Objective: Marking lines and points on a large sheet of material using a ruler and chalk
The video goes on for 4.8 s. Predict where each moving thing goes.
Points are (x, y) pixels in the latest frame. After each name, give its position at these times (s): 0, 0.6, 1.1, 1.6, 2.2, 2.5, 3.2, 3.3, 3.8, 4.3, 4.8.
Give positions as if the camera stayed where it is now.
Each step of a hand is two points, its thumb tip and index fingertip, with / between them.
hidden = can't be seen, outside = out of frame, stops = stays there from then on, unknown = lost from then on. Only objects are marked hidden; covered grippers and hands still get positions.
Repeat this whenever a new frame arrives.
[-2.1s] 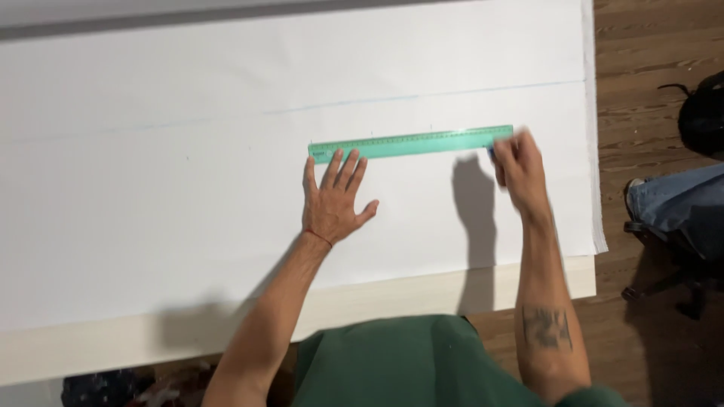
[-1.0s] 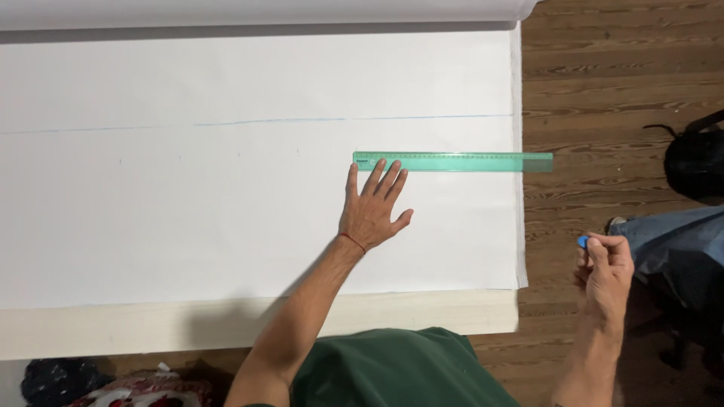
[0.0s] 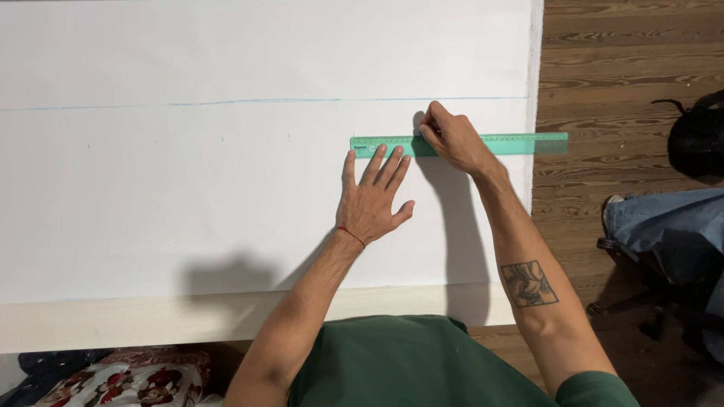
green plastic ruler: (458, 145) (456, 144) (460, 147) (460, 146) (460, 146) (461, 145) (459, 146) (462, 143) (464, 153) (454, 173) (297, 291)
blue tailor's chalk: (422, 127) hidden hidden (497, 110) hidden hidden hidden hidden (564, 150) (502, 247) (342, 306)
left hand: (412, 200)/(410, 156) (412, 200)/(409, 157) (413, 200)/(409, 157) (413, 201)/(411, 157) (412, 200)/(413, 157) (413, 200)/(413, 157) (413, 199)/(414, 156) (412, 200)/(414, 157) (411, 202)/(412, 160) (407, 208)/(408, 175) (265, 328)/(252, 299)
right hand: (422, 130)/(428, 126) (419, 129)/(425, 126) (419, 127)/(425, 122) (502, 101)/(504, 101) (490, 131)/(494, 127) (487, 131)/(490, 126) (485, 126)/(487, 120) (485, 128)/(488, 122) (581, 142)/(579, 141) (510, 249)/(503, 244) (339, 309)/(341, 300)

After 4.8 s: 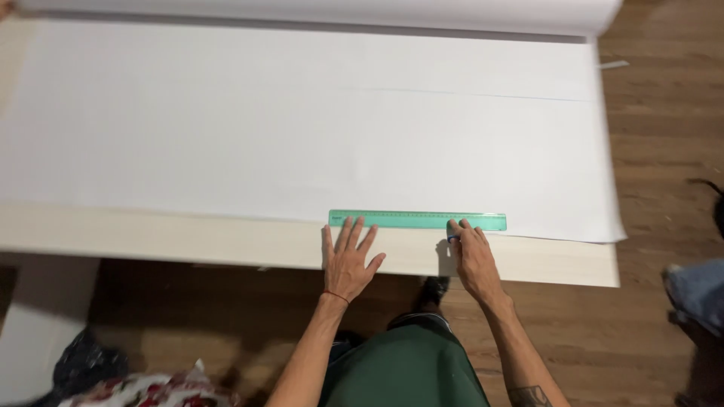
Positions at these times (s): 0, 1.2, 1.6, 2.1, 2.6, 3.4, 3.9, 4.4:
green plastic ruler: (417, 220) (63, 179) (71, 172) (61, 166) (62, 169) (55, 165) stops
blue tailor's chalk: (454, 239) (92, 194) (98, 188) (89, 188) (94, 189) (62, 155) stops
left hand: (385, 253)/(377, 226) (67, 312)/(73, 298) (34, 218)/(33, 193) (21, 205)/(24, 174) (17, 201)/(20, 172) (25, 203)/(27, 175) stops
right hand: (452, 239)/(452, 235) (90, 193)/(91, 179) (98, 189)/(100, 187) (87, 189)/(91, 186) (94, 189)/(96, 187) (61, 162)/(64, 158) (58, 160)/(65, 156) (63, 154)/(73, 151)

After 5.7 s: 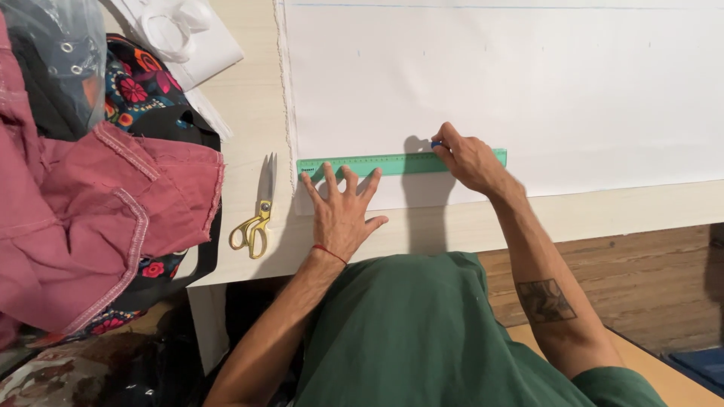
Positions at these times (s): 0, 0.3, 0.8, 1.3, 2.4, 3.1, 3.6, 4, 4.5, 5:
green plastic ruler: (402, 164) (401, 164) (402, 162) (401, 166) (524, 156) (531, 155) (531, 156) (529, 156) (526, 154) (522, 155)
blue tailor's chalk: (437, 145) (432, 146) (432, 141) (437, 138) (663, 141) (618, 137) (581, 137) (493, 138) (488, 136) (504, 128)
left hand: (384, 222)/(378, 173) (385, 222)/(378, 173) (385, 221)/(379, 173) (384, 223)/(378, 173) (492, 211)/(482, 169) (484, 209)/(478, 166) stops
right hand: (437, 150)/(438, 142) (432, 151)/(435, 144) (431, 149)/(433, 143) (441, 141)/(442, 132) (666, 141)/(673, 141) (624, 135)/(627, 137) (586, 137)/(587, 130) (495, 144)/(495, 136) (489, 145)/(489, 137) (486, 145)/(487, 137)

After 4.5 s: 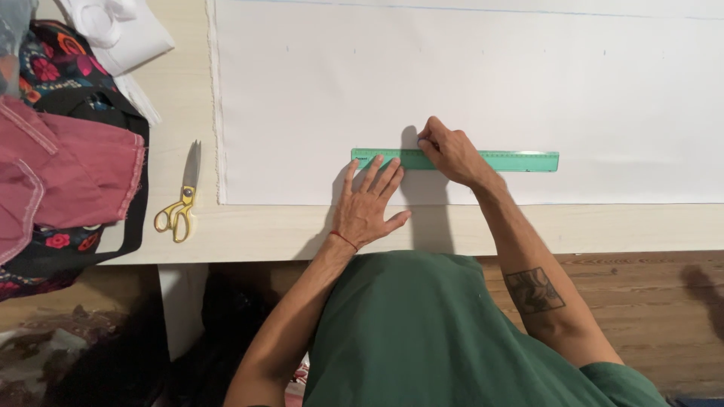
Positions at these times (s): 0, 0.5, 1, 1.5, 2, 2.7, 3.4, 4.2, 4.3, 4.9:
green plastic ruler: (455, 159) (451, 160) (454, 157) (453, 160) (453, 159) (455, 158) (453, 162) (485, 169) (514, 170) (575, 164)
blue tailor's chalk: (422, 140) (437, 132) (452, 123) (476, 139) (479, 143) (499, 131) (522, 118) (632, 175) (635, 182) (678, 176)
left hand: (410, 213)/(402, 169) (409, 212)/(403, 170) (410, 214)/(403, 169) (426, 219)/(420, 169) (424, 218)/(424, 168) (425, 218)/(425, 169) (425, 220)/(425, 170) (444, 227)/(436, 181) (464, 230)/(458, 183) (518, 217)/(521, 171)
right hand: (422, 149)/(423, 141) (421, 148)/(423, 141) (455, 125)/(453, 120) (481, 146)/(481, 137) (483, 146)/(485, 143) (481, 144)/(485, 143) (528, 119)/(531, 111) (637, 178)/(635, 168) (637, 186)/(635, 180) (682, 175)/(687, 168)

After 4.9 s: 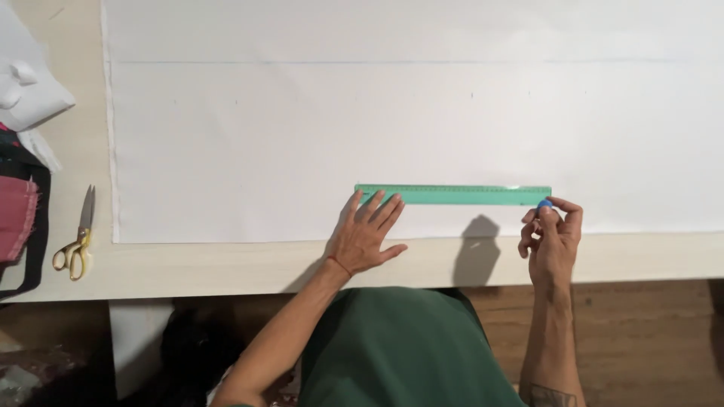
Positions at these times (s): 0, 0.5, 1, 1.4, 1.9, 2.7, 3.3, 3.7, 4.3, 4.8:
blue tailor's chalk: (544, 206) (451, 168) (424, 171) (424, 174) (423, 170) (426, 169) (423, 174) (424, 174) (429, 161) (425, 171)
right hand: (546, 204)/(552, 197) (451, 170)/(453, 161) (425, 179)/(422, 166) (422, 183)/(422, 171) (423, 180)/(421, 166) (427, 171)/(426, 164) (424, 179)/(427, 173) (422, 179)/(428, 172) (429, 168)/(430, 155) (426, 176)/(427, 169)

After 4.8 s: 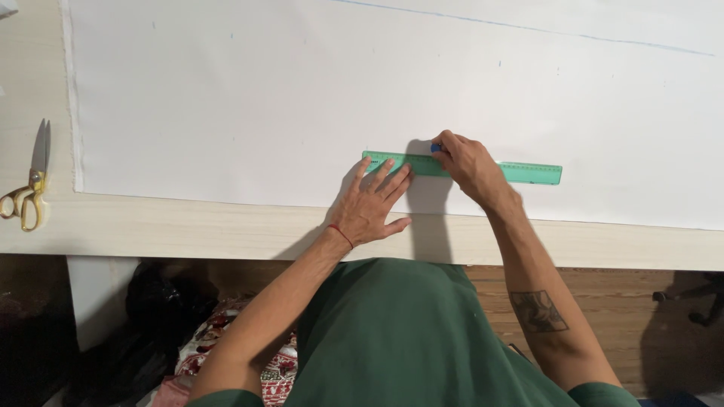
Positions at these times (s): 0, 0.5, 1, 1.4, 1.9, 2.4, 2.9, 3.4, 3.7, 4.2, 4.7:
green plastic ruler: (463, 167) (460, 169) (460, 170) (461, 171) (464, 168) (464, 168) (463, 166) (461, 167) (465, 165) (466, 167) (506, 189)
blue tailor's chalk: (437, 148) (434, 149) (433, 154) (499, 137) (513, 153) (494, 156) (491, 154) (489, 156) (490, 152) (561, 147) (581, 225)
left hand: (411, 221)/(412, 176) (412, 219)/(409, 179) (409, 221)/(408, 182) (411, 222)/(415, 177) (434, 220)/(433, 175) (433, 217)/(433, 174) (433, 216)/(434, 173) (432, 216)/(434, 173) (433, 217)/(434, 174) (431, 218)/(432, 173) (460, 230)/(462, 187)
right hand: (437, 154)/(438, 147) (432, 154)/(432, 144) (431, 154)/(431, 149) (496, 144)/(497, 131) (513, 160)/(511, 148) (495, 160)/(494, 150) (492, 162)/(491, 154) (490, 160)/(490, 151) (490, 160)/(490, 154) (556, 156)/(563, 142) (576, 227)/(586, 218)

